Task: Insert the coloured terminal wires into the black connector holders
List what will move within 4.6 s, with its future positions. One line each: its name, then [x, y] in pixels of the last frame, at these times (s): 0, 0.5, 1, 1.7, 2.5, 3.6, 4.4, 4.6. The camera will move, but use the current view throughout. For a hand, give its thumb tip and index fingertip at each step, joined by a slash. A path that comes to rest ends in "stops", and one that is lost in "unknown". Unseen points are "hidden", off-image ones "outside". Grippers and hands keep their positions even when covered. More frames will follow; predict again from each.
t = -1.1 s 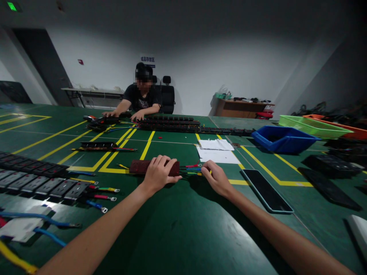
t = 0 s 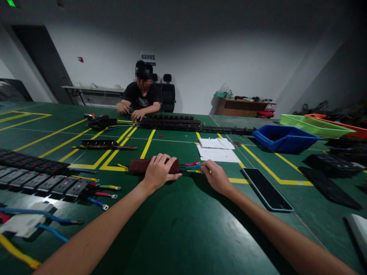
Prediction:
right hand: [202, 167]/[202, 171] [202, 167]/[202, 171] [202, 167]/[202, 171] [202, 166]/[202, 171] [205, 165]/[202, 164] [204, 166]/[201, 166] stops

